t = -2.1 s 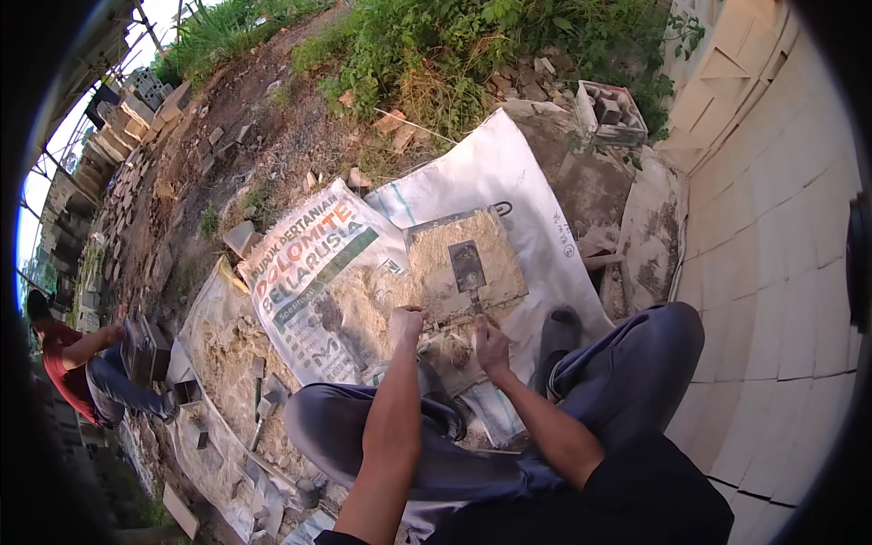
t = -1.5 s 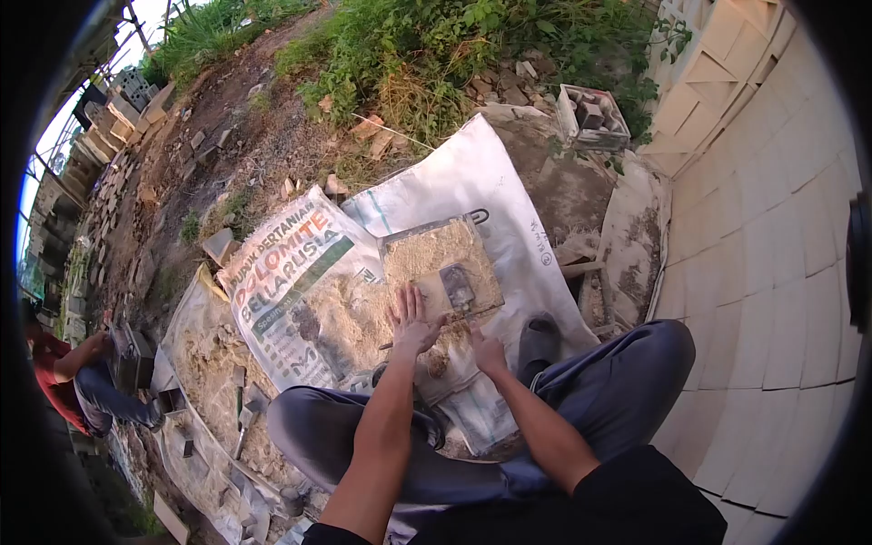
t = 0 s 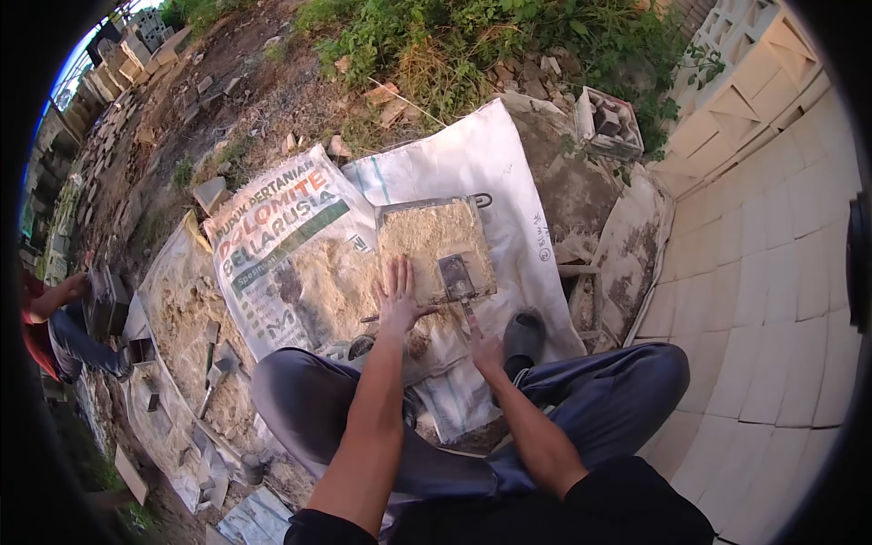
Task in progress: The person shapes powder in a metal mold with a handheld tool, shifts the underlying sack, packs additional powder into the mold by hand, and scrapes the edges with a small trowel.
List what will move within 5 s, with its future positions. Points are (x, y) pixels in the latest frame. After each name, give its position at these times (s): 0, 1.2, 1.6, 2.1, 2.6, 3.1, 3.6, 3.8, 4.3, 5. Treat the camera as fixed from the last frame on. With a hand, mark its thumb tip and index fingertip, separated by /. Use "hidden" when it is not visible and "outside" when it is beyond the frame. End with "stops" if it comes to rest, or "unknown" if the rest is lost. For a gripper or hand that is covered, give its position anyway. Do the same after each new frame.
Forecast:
flat metal tamping paddle: (461, 290) (485, 278) (482, 280) (483, 257) (486, 221) (475, 238) (481, 225) (476, 240) (488, 263) (492, 256)
right hand: (474, 320)/(479, 344) (488, 312)/(496, 323) (484, 316)/(491, 327) (483, 293)/(493, 302) (481, 262)/(489, 273) (481, 268)/(490, 279) (484, 266)/(493, 279) (483, 270)/(491, 282) (484, 306)/(492, 316) (490, 299)/(498, 307)

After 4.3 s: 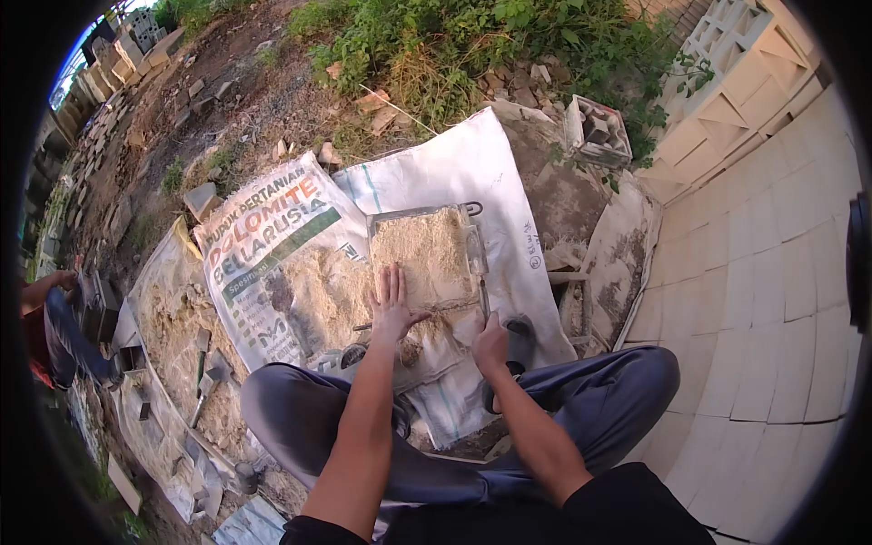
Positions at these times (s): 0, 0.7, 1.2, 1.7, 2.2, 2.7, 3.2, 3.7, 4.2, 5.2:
flat metal tamping paddle: (480, 271) (484, 265) (489, 269) (473, 285) (474, 279) (488, 265) (494, 253) (477, 249) (467, 251) (477, 266)
right hand: (477, 313)/(485, 323) (483, 307)/(491, 315) (484, 313)/(493, 320) (478, 321)/(487, 330) (475, 313)/(485, 317) (479, 309)/(487, 316) (482, 299)/(486, 310) (477, 292)/(482, 306) (474, 273)/(482, 288) (482, 310)/(489, 322)

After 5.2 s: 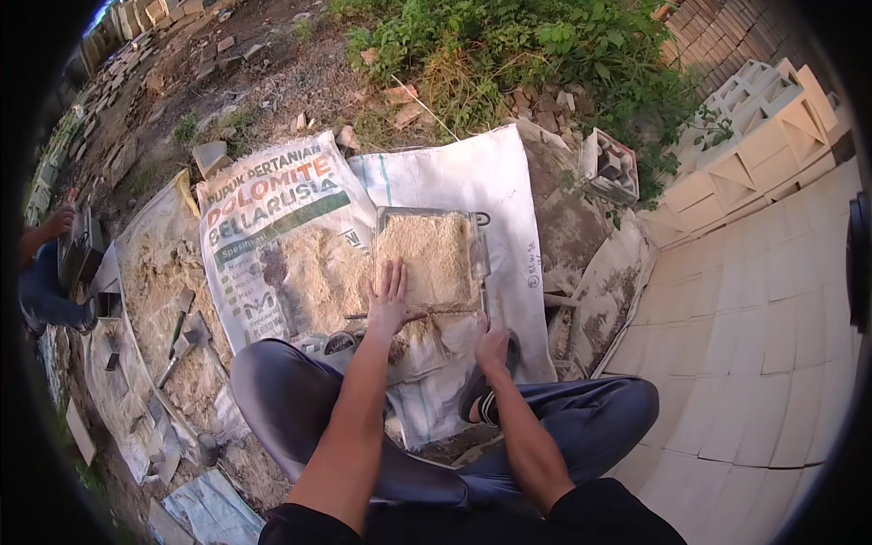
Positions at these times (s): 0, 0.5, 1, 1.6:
flat metal tamping paddle: (481, 275) (486, 270) (492, 261) (475, 295)

